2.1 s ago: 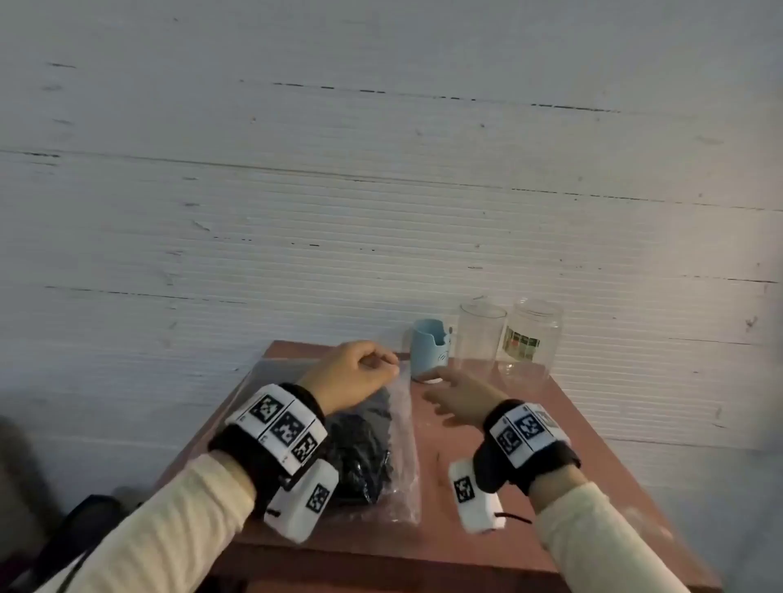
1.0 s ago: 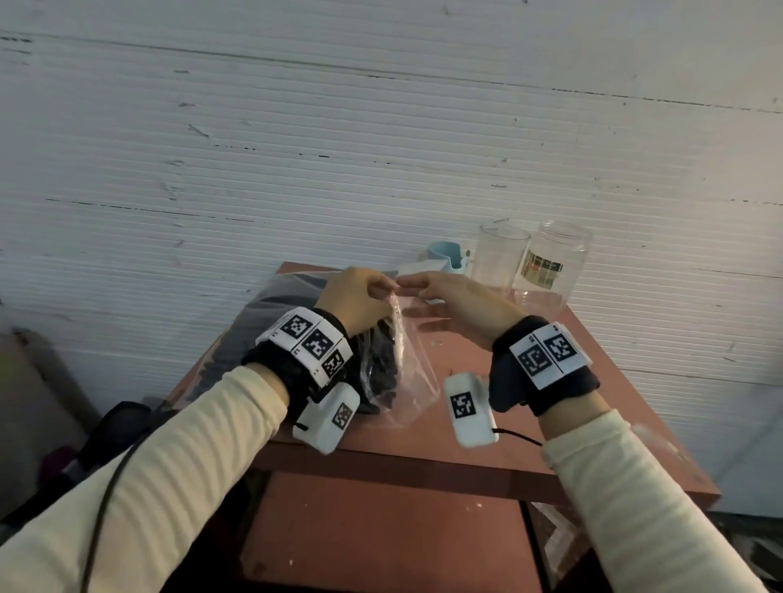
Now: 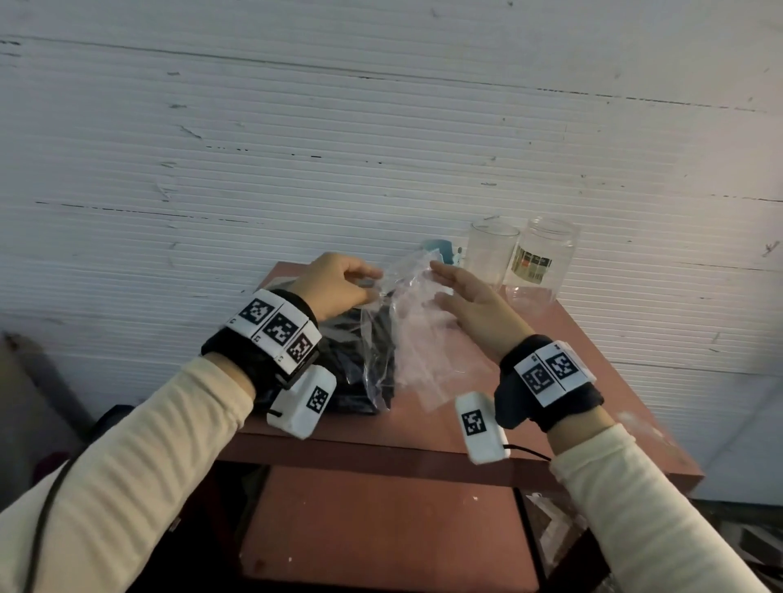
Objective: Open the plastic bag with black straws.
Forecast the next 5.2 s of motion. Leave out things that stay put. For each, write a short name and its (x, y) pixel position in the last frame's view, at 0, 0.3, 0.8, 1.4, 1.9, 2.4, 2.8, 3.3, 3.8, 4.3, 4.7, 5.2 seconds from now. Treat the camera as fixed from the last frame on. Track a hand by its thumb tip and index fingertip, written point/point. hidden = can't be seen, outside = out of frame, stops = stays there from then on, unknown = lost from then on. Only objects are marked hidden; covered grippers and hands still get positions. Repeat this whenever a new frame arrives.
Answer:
clear plastic bag of black straws: (357, 348) (372, 347) (377, 349) (366, 348) (405, 339) (397, 345) (390, 350) (373, 355) (359, 352) (355, 361) (351, 366) (354, 358)
left hand: (381, 293)/(384, 274) (437, 279)/(418, 265) (426, 285)/(418, 272) (385, 286)/(404, 261) (436, 272)/(447, 248) (455, 261)/(440, 253) (443, 276)/(435, 272) (420, 288)/(426, 278) (380, 266)/(384, 266) (382, 310)/(378, 258) (363, 336)/(364, 286) (353, 286)/(367, 264)
right hand: (436, 293)/(431, 261) (432, 287)/(421, 251) (442, 306)/(417, 272) (454, 295)/(443, 274) (482, 255)/(469, 225) (444, 280)/(440, 256) (447, 278)/(450, 260) (440, 288)/(421, 289) (483, 282)/(459, 281) (477, 341)/(443, 296) (492, 321)/(461, 313) (479, 321)/(452, 272)

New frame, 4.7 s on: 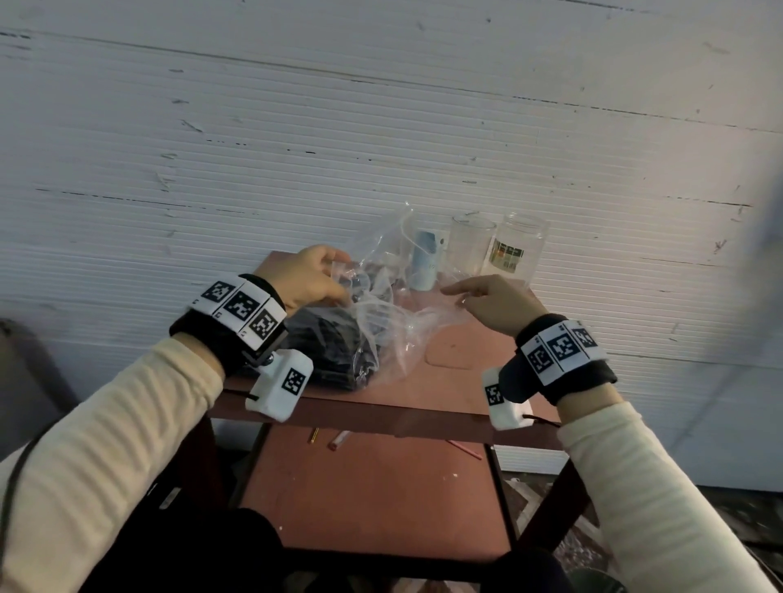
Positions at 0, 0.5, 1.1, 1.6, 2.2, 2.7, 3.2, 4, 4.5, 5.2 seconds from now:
clear plastic bag of black straws: (343, 330) (345, 326) (348, 330) (347, 327) (364, 309) (377, 274) (373, 257) (383, 284) (380, 309) (389, 317)
left hand: (353, 308)/(354, 265) (345, 265)/(357, 246) (354, 285)/(345, 256) (341, 270)/(343, 258) (375, 241)/(379, 247) (372, 212)/(376, 181) (338, 203)/(345, 180) (348, 217)/(354, 211) (331, 235)/(349, 220) (358, 279)/(358, 264)
right hand: (467, 297)/(440, 292) (456, 299)/(433, 256) (401, 292)/(420, 286) (420, 286)/(423, 293) (440, 248)/(434, 261) (427, 165)/(414, 178) (428, 179)/(416, 190) (419, 236)/(425, 239) (431, 236)/(431, 262) (456, 266)/(459, 266)

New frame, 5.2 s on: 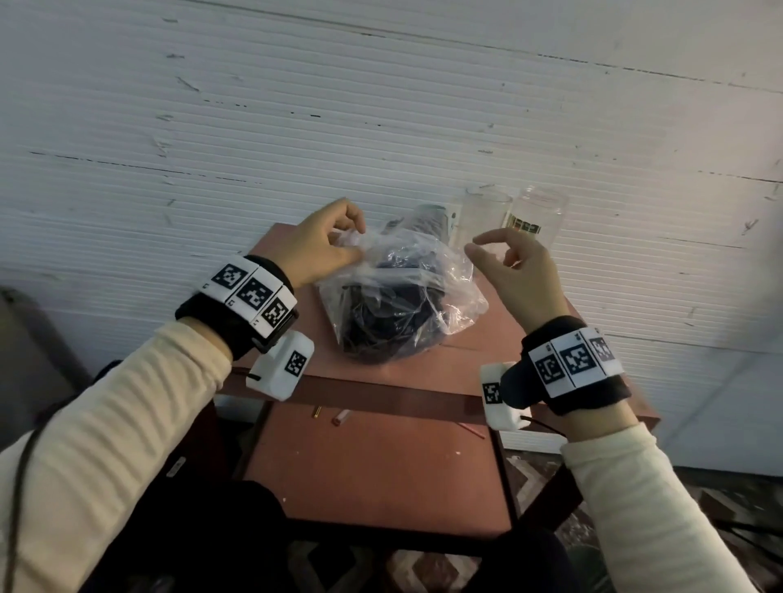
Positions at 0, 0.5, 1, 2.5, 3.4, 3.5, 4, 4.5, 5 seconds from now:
clear plastic bag of black straws: (398, 293) (396, 299) (409, 267) (375, 257) (383, 253) (394, 253) (400, 260) (407, 270) (404, 280)
left hand: (365, 253)/(366, 236) (366, 268)/(366, 255) (380, 259)/(379, 204) (384, 236)/(316, 179) (379, 285)/(329, 199) (381, 288)/(335, 207) (366, 294)/(372, 227) (344, 228)/(356, 212) (369, 200)/(369, 213)
right hand: (471, 240)/(474, 240) (451, 274)/(448, 285) (446, 279)/(449, 253) (391, 205)/(411, 199) (427, 174)/(450, 175) (441, 173)/(453, 185) (462, 232)/(449, 211) (459, 213)/(457, 228) (448, 222)/(447, 227)

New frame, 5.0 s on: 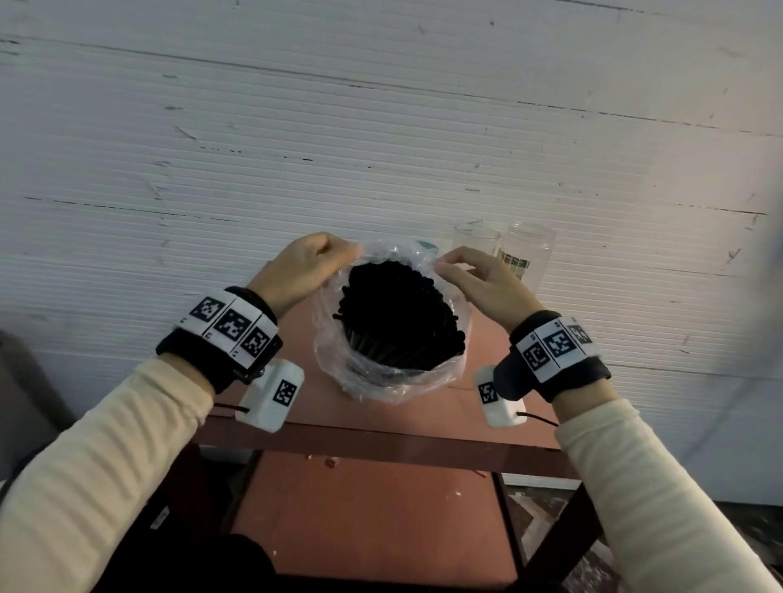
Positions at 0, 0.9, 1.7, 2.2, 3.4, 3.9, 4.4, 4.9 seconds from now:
clear plastic bag of black straws: (394, 323) (388, 323) (384, 318) (384, 291) (384, 309) (354, 283) (331, 269) (338, 300)
left hand: (357, 245)/(359, 257) (335, 257)/(359, 257) (349, 344)/(340, 254) (368, 262)/(316, 219) (360, 272)/(352, 237) (331, 237)/(337, 203) (325, 227)/(338, 197) (338, 268)/(349, 238)
right hand: (436, 264)/(436, 268) (427, 247)/(423, 250) (410, 251)/(413, 261) (438, 256)/(442, 239) (387, 235)/(368, 194) (370, 214)/(360, 172) (351, 230)/(369, 198) (400, 250)/(410, 240)

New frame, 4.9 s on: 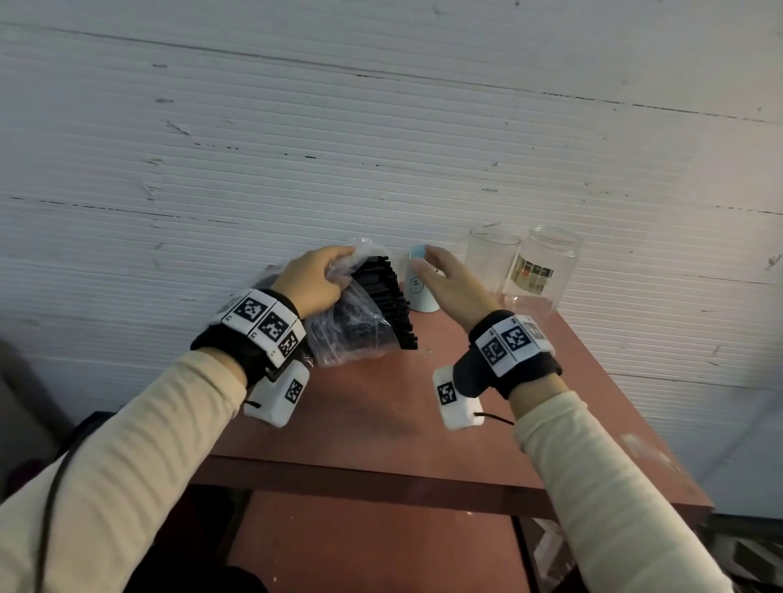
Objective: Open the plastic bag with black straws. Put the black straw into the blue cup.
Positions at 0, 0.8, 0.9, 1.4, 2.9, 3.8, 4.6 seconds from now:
clear plastic bag of black straws: (343, 315) (342, 323) (343, 323) (343, 325) (342, 328) (340, 329) (338, 335)
light blue cup: (421, 282) (421, 270) (422, 271) (475, 307) (506, 313) stops
bunch of black straws: hidden hidden hidden hidden hidden (407, 323) (434, 319)
left hand: (343, 280)/(355, 246) (369, 298)/(370, 264) (369, 299)/(370, 265) (371, 311)/(370, 272) (361, 312)/(361, 263) (362, 316)/(360, 269) (396, 307)/(401, 249)
right hand: (412, 261)/(423, 248) (416, 260)/(451, 247) (417, 263)/(448, 247) (478, 297)/(499, 273) (396, 315)/(394, 308) (418, 310)/(422, 315) (455, 313)/(452, 307)

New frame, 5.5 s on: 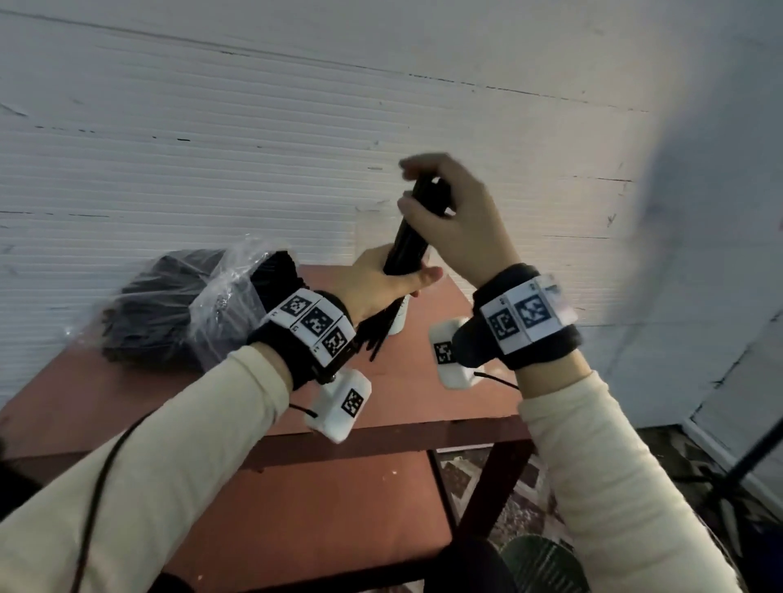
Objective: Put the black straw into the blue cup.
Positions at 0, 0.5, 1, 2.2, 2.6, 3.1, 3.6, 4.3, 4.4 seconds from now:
light blue cup: (399, 315) (399, 315) (399, 315) (413, 309) (412, 312) (413, 309) (420, 295) stops
bunch of black straws: (401, 263) (387, 301) (406, 301) (441, 234) (410, 247) stops
left hand: (442, 273)/(426, 274) (418, 328)/(413, 325) (442, 330)/(414, 343) (441, 307)/(422, 283) (429, 307)/(407, 275) (443, 308)/(407, 276) (286, 246)/(280, 215) (235, 309)/(243, 254) (233, 308)/(240, 253)
right hand: (408, 199)/(403, 166) (378, 257)/(375, 229) (386, 294)/(383, 261) (419, 231)/(436, 235) (395, 255)/(417, 255) (416, 230)/(433, 227) (302, 275)/(306, 267) (269, 307)/(277, 300) (260, 321)/(267, 307)

